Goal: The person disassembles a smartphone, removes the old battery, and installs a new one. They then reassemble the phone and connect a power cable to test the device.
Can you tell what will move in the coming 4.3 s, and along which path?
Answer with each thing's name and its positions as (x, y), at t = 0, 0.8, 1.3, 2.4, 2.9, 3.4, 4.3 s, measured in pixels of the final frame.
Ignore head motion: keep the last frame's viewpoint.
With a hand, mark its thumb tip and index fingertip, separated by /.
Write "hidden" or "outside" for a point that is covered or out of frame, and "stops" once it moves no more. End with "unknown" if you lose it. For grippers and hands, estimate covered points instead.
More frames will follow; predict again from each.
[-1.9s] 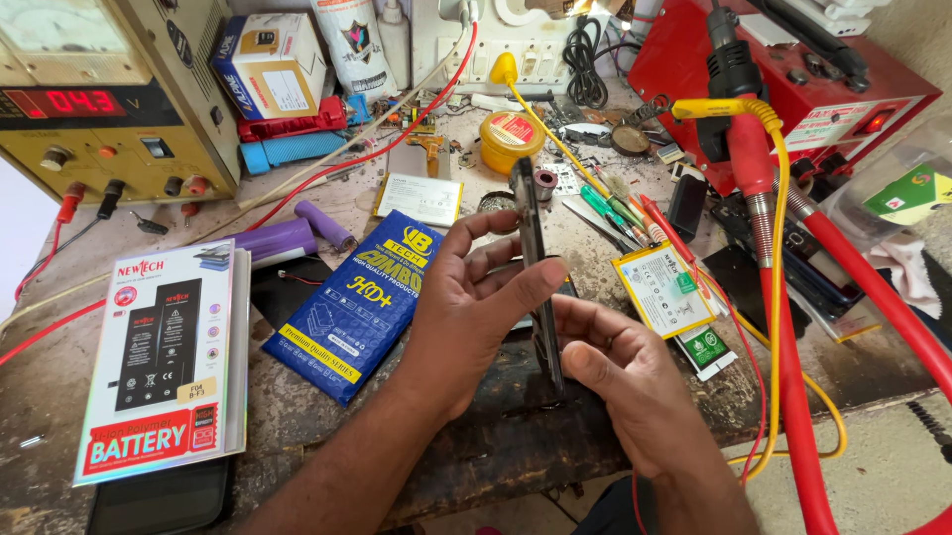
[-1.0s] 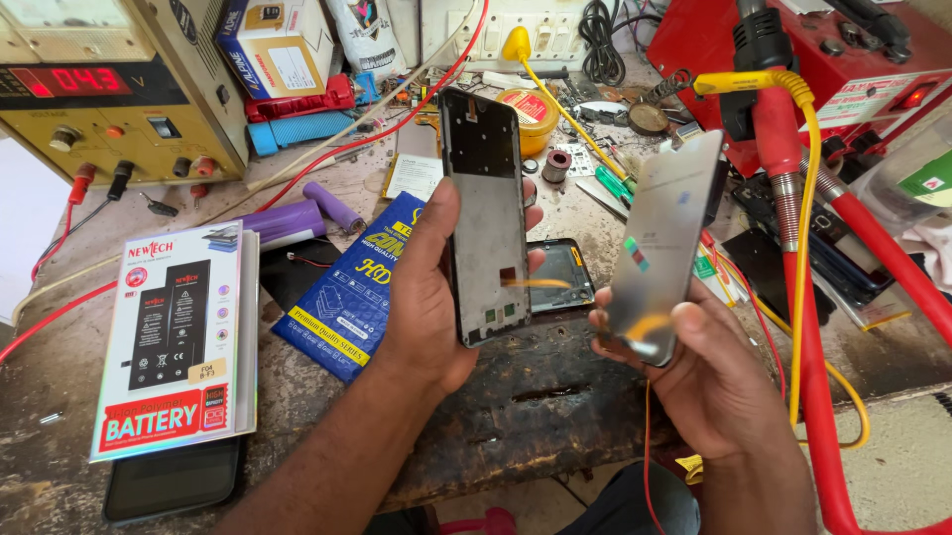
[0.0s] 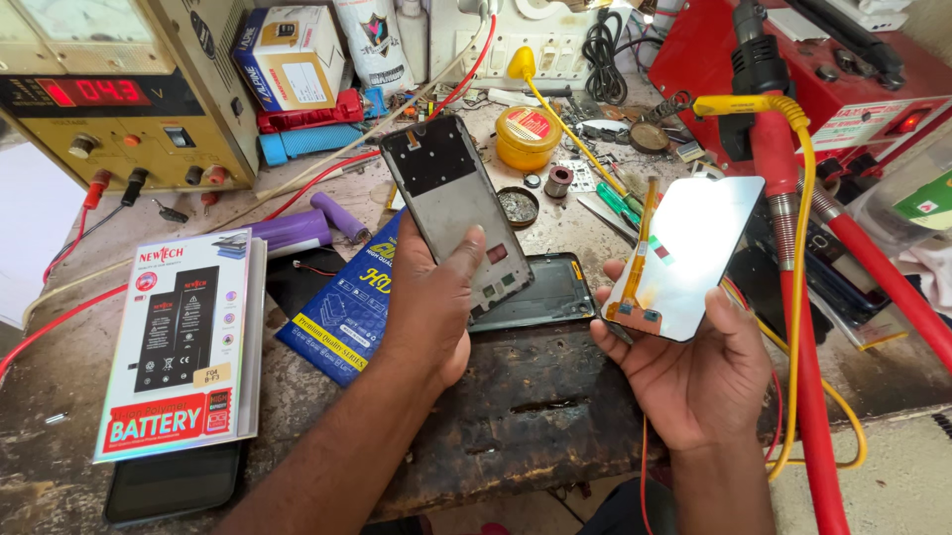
smartphone body frame: (457, 215) (460, 152) (475, 138) (543, 176) (585, 193) stops
phone display panel with flex cable: (683, 257) (694, 261) (696, 260) (691, 263) (697, 260) (698, 192) (705, 194)
left hand: (481, 229)/(455, 188) (525, 221)/(495, 195) (510, 235)/(495, 198) (546, 279)/(543, 235) (549, 281)/(552, 245) (540, 286)/(552, 232) (557, 263)/(554, 239)
right hand: (721, 287)/(658, 236) (717, 296)/(661, 250) (709, 297)/(658, 257) (700, 301)/(653, 265) (706, 303)/(665, 257) (678, 275)/(651, 196) (666, 279)/(667, 190)

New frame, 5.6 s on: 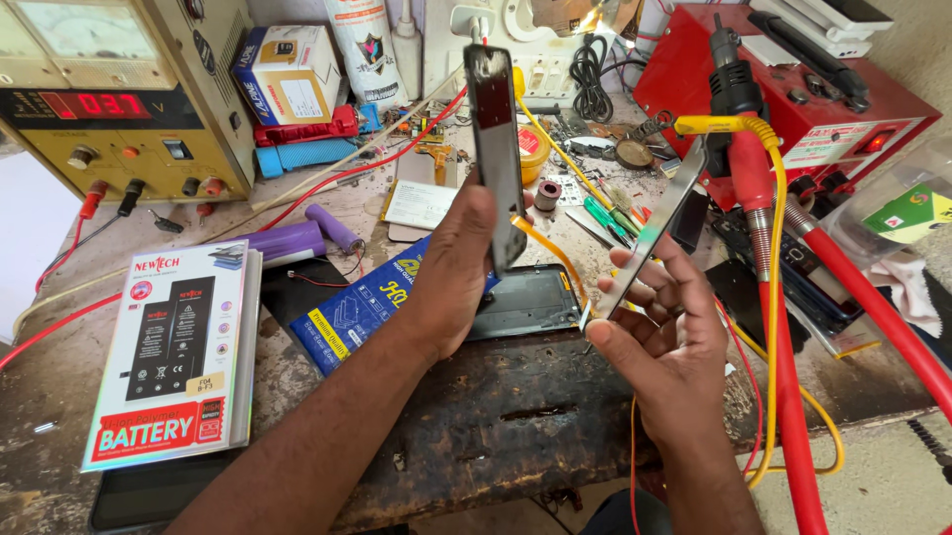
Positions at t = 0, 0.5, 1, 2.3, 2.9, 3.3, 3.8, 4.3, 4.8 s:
smartphone body frame: (495, 156) (556, 219) (558, 229) (531, 230) (512, 241) (520, 256) (533, 265) (534, 277) (524, 272)
phone display panel with flex cable: (649, 233) (640, 213) (584, 216) (531, 224) (512, 238) (520, 254) (533, 268) (534, 279) (524, 272)
left hand: (474, 195)/(515, 164) (566, 264)/(547, 180) (559, 261)/(547, 209) (538, 251)/(537, 208) (511, 204)/(514, 184) (518, 207)/(520, 191) (543, 216)/(545, 191) (562, 239)/(557, 212) (543, 231)/(525, 194)
right hand: (592, 329)/(657, 236) (593, 309)/(628, 231) (567, 299)/(597, 230) (587, 298)/(578, 286) (564, 309)/(562, 297) (557, 314)/(552, 302) (569, 309)/(556, 299) (563, 313)/(550, 310) (556, 323)/(548, 320)

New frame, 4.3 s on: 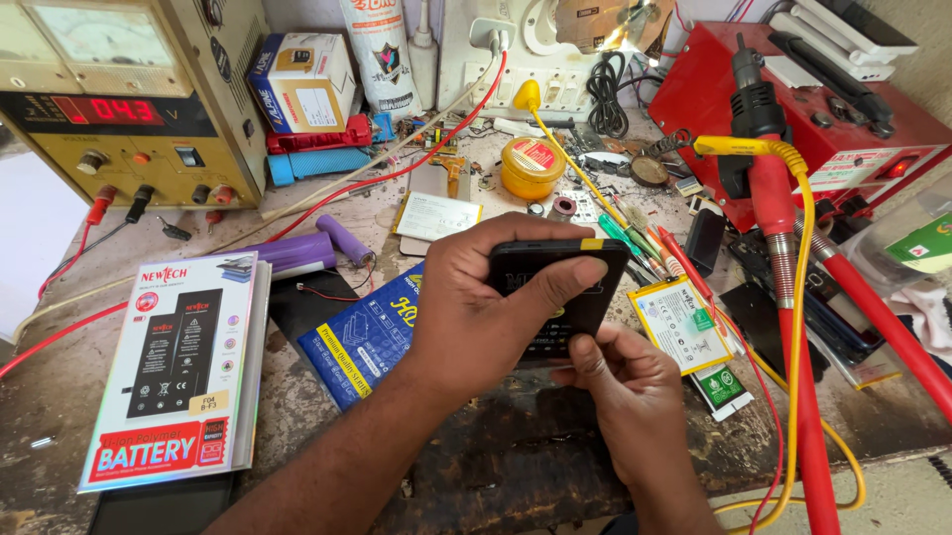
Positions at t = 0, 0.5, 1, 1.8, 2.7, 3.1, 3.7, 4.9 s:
smartphone body frame: (553, 303) (542, 297) (545, 274) (539, 286) (576, 322) (578, 328) (583, 332) (583, 336)
phone display panel with flex cable: (553, 306) (542, 297) (540, 276) (517, 309) (570, 325) (572, 330) (578, 332) (579, 336)
left hand: (590, 271)/(584, 241) (566, 257)/(547, 218) (513, 223)/(535, 236) (495, 234)/(578, 256) (557, 259)/(588, 246) (559, 260)/(592, 262) (572, 270)/(590, 264) (574, 277)/(583, 258)
right hand: (580, 339)/(566, 334) (573, 350)/(564, 346) (549, 338)/(569, 302) (538, 299)/(571, 270) (592, 311)/(596, 278) (594, 313)/(598, 283) (603, 316)/(606, 295) (604, 317)/(604, 291)

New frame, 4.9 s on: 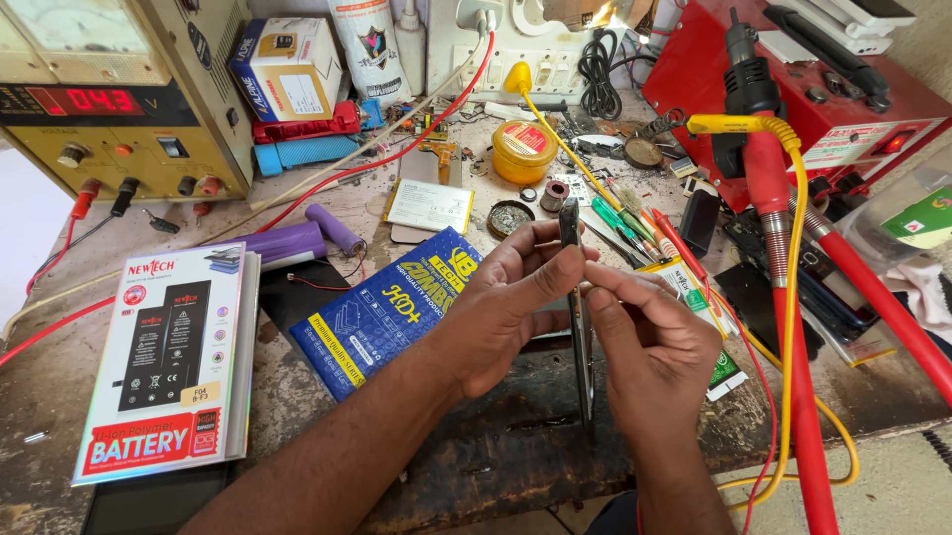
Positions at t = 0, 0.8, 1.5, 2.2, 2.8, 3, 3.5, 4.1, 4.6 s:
smartphone body frame: (576, 315) (575, 313) (591, 322) (552, 303) (569, 310) (588, 297) (609, 305) (604, 301) (549, 273)
left hand: (565, 255)/(576, 236) (564, 257)/(577, 233) (579, 264)/(603, 240) (504, 213)/(598, 238) (566, 303)/(583, 259) (574, 312)/(594, 249) (594, 317)/(617, 266) (582, 298)/(593, 277) (537, 247)/(550, 237)
right hand: (597, 296)/(596, 269) (599, 302)/(596, 270) (610, 300)/(607, 277) (565, 366)/(539, 341) (599, 299)/(570, 272) (604, 293)/(585, 253) (595, 299)/(604, 268) (609, 269)/(606, 258) (632, 327)/(693, 286)

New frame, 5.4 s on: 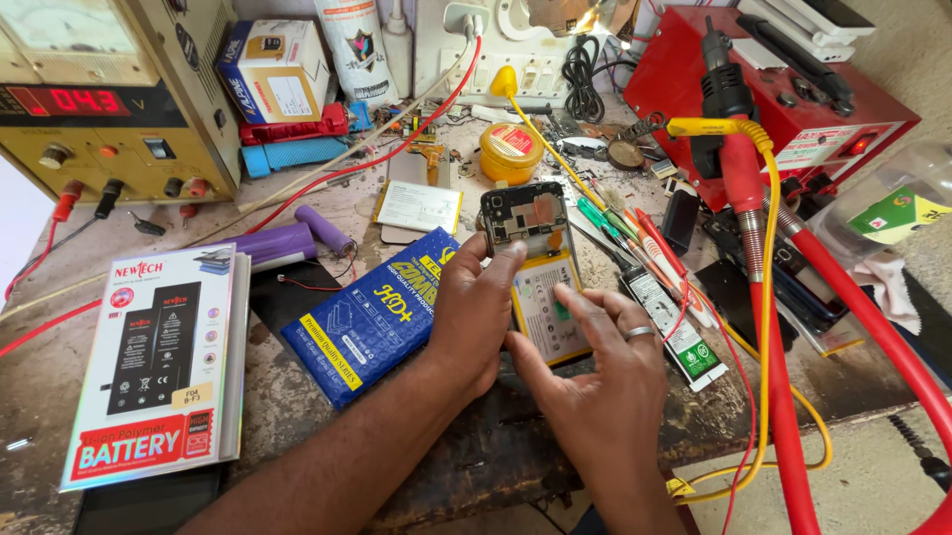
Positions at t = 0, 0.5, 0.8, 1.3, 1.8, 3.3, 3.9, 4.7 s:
smartphone body frame: (537, 267) (550, 270) (553, 270) (565, 271) (556, 282) (580, 315) (584, 317) (585, 321)
yellow-edged phone battery: (552, 308) (561, 297) (561, 288) (574, 285) (586, 295) (601, 341) (607, 332) (603, 346)
left hand: (519, 245)/(530, 242) (543, 262)/(541, 243) (547, 270)/(547, 243) (560, 254)/(557, 226) (526, 240)/(578, 217) (584, 293)/(600, 256) (572, 284)/(601, 253) (589, 299)/(599, 253)
right hand: (519, 341)/(564, 285) (530, 321)/(574, 274) (534, 323)/(574, 270) (603, 311)/(582, 286) (586, 312)/(601, 286) (603, 289)/(599, 271) (604, 283)/(612, 259) (607, 274)/(608, 258)

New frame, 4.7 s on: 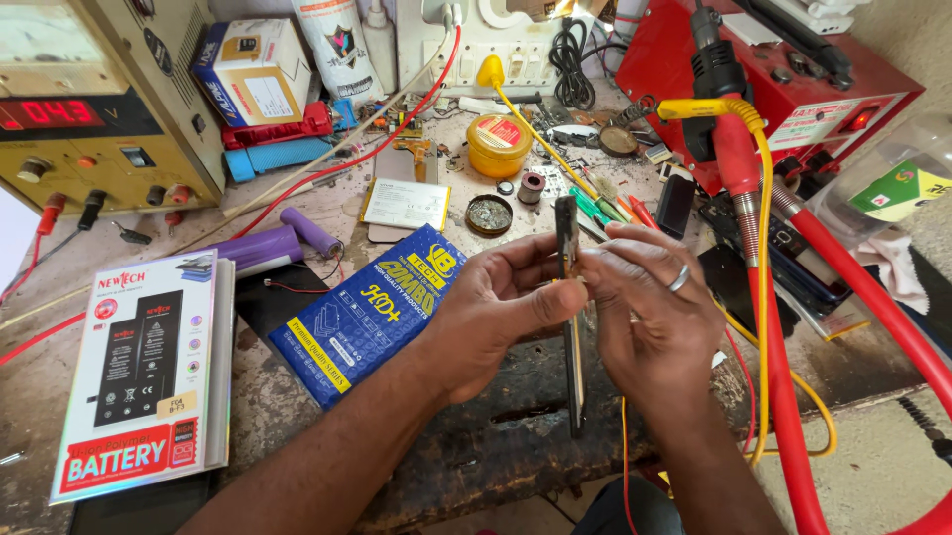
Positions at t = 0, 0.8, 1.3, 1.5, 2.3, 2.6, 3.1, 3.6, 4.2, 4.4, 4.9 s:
smartphone body frame: (571, 315) (572, 311) (550, 282) (441, 206) (418, 194) (411, 191) (354, 169) (448, 219) (560, 313) (588, 384) (549, 332)
yellow-edged phone battery: (577, 342) (576, 344) (556, 306) (458, 223) (437, 212) (428, 206) (378, 185) (458, 229) (557, 345) (570, 414) (539, 366)
white and red Newtech battery box: (144, 374) (144, 374) (144, 374) (144, 374) (147, 379) (209, 378) stops
red charging cable: (297, 186) (297, 186) (297, 186) (297, 186) (450, 149) (553, 105) (396, 258) (555, 162) (478, 236) (519, 254) (658, 121)
left hand: (572, 292)/(585, 244) (578, 296)/(589, 237) (552, 246)/(556, 212) (399, 155)/(440, 162) (377, 138)/(417, 147) (381, 138)/(413, 152) (294, 120)/(347, 129) (383, 148)/(461, 151) (546, 283)/(601, 249) (598, 379)/(650, 330) (546, 290)/(609, 270)
right hand: (592, 265)/(591, 249) (595, 264)/(595, 247) (575, 232)/(561, 218) (508, 147)/(497, 123) (510, 139)/(504, 128) (601, 129)/(568, 122) (419, 269)/(421, 215) (593, 181)/(596, 170) (554, 227)/(503, 242) (563, 150)/(464, 189) (699, 122)/(645, 102)

